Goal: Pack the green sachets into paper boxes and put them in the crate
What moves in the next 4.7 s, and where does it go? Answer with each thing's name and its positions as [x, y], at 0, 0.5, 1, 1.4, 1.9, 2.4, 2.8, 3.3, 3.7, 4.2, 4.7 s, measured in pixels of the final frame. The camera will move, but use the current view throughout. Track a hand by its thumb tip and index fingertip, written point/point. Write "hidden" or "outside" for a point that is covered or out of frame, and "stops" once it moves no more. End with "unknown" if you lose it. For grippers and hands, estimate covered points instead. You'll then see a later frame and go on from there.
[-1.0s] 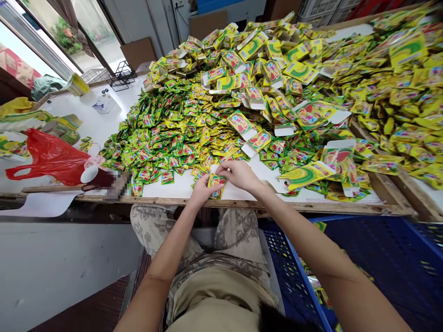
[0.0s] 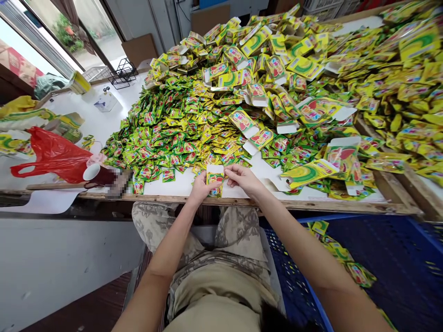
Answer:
left hand: [223, 183]/[218, 173] [214, 172]/[221, 168] [213, 176]/[218, 170] [213, 178]/[210, 172] [210, 179]/[204, 173] [212, 180]/[209, 176] [212, 180]/[210, 171] [214, 177]/[212, 174] [215, 172]/[212, 173] [213, 180]/[214, 176] [213, 177]/[214, 175]
right hand: [223, 171]/[224, 172] [218, 176]/[222, 173] [217, 176]/[219, 172] [219, 176]/[219, 173] [218, 176]/[218, 173] [219, 175]/[222, 172] [219, 177]/[219, 176] [216, 177]/[217, 176] [216, 177]/[217, 176] [220, 182]/[217, 178] [220, 180]/[216, 176]

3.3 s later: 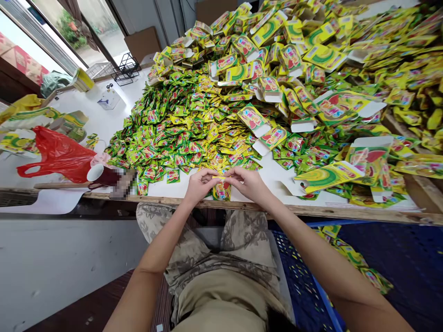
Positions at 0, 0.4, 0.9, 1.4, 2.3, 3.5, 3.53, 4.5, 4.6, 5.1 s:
yellow-green paper box: [221, 188] [221, 187] [222, 189] [222, 188] [222, 190] [324, 249] [329, 252] hidden hidden hidden
left hand: [221, 180]/[218, 176] [222, 174]/[219, 175] [220, 183]/[221, 179] [220, 180]/[220, 177] [218, 188]/[220, 183] [232, 188]/[229, 177] [229, 185]/[227, 178] [229, 169]/[228, 175] [229, 171]/[228, 176] [224, 175]/[224, 174]
right hand: [223, 180]/[224, 179] [223, 179]/[224, 178] [228, 185]/[224, 181] [227, 183]/[222, 179] [231, 186]/[223, 186] unknown

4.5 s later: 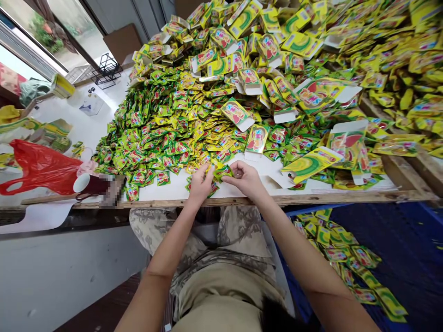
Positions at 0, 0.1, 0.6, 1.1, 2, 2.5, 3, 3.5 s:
small bunch of green and yellow sachets: [219, 172] [218, 172] [217, 180] [212, 174] [213, 181] [211, 183] [219, 187] [247, 173]
left hand: [215, 168]/[216, 173] [215, 170]/[216, 174] [210, 174]/[211, 173] [213, 176]/[213, 173] [205, 178]/[207, 168] [217, 181]/[212, 172] [228, 190]/[217, 178] [242, 186]/[236, 167]
right hand: [221, 178]/[231, 173] [218, 180]/[230, 175] [227, 175]/[231, 178] [217, 178]/[221, 180] [223, 184]/[228, 183] [218, 188]/[224, 187] [223, 185]/[223, 183] [246, 174]/[250, 174]

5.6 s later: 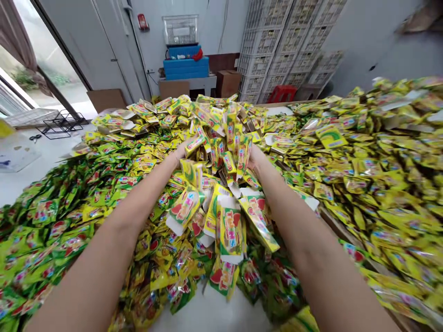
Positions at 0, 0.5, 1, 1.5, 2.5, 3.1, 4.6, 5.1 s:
yellow-green paper box: [224, 275] [224, 275] [224, 275] [224, 275] [224, 275] [224, 275] outside outside
armful of empty yellow paper boxes: [220, 175] [230, 228] [238, 269] stops
right hand: [234, 141]/[231, 142] [228, 190]/[232, 185] unknown

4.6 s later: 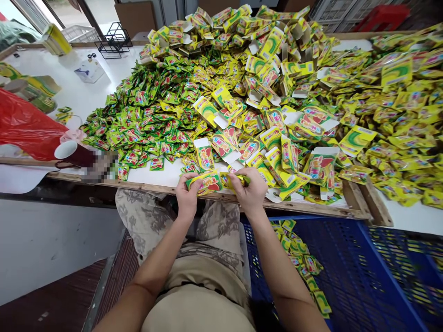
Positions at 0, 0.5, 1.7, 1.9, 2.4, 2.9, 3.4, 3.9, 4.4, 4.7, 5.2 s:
yellow-green paper box: [206, 183] [209, 186] [201, 188] [203, 188] [203, 189] [206, 190] [205, 190] [207, 193] [208, 194] [209, 191] [210, 195]
small bunch of green and yellow sachets: [236, 181] [233, 179] [225, 185] [225, 185] [225, 186] [226, 187] [225, 188] [224, 190] hidden hidden hidden
left hand: [200, 180]/[197, 177] [203, 181]/[199, 180] [198, 185]/[194, 183] [200, 185]/[196, 183] [198, 183]/[194, 183] [200, 184]/[196, 183] [202, 184]/[197, 183] [204, 187]/[200, 186] [208, 190]/[202, 186] [205, 187]/[199, 184] [213, 198]/[205, 187]
right hand: [230, 175]/[233, 178] [225, 173]/[233, 179] [220, 188]/[218, 179] [219, 185]/[217, 179] [224, 185]/[224, 185] [222, 189]/[226, 189] [222, 190]/[223, 190] [218, 193]/[224, 195] [219, 193]/[227, 195] [226, 187]/[232, 191] [224, 196]/[224, 196]

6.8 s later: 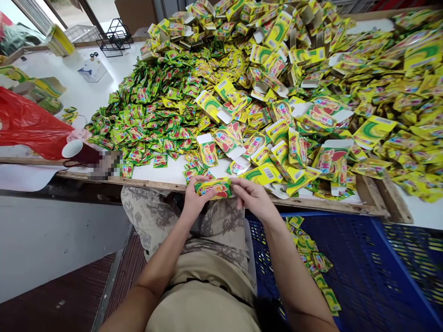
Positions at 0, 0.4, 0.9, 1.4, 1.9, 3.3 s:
yellow-green paper box: [213, 189] [221, 175] [220, 174] [221, 174] stops
left hand: [217, 192]/[207, 181] [226, 183]/[222, 175] [225, 182]/[221, 175] [229, 178]/[225, 170] [229, 179]/[224, 168] [223, 168]/[221, 168]
right hand: [229, 189]/[225, 186] [231, 172]/[223, 168] [224, 172]/[217, 167] [227, 173]/[220, 170] [229, 172]/[222, 170] [231, 166]/[227, 168]

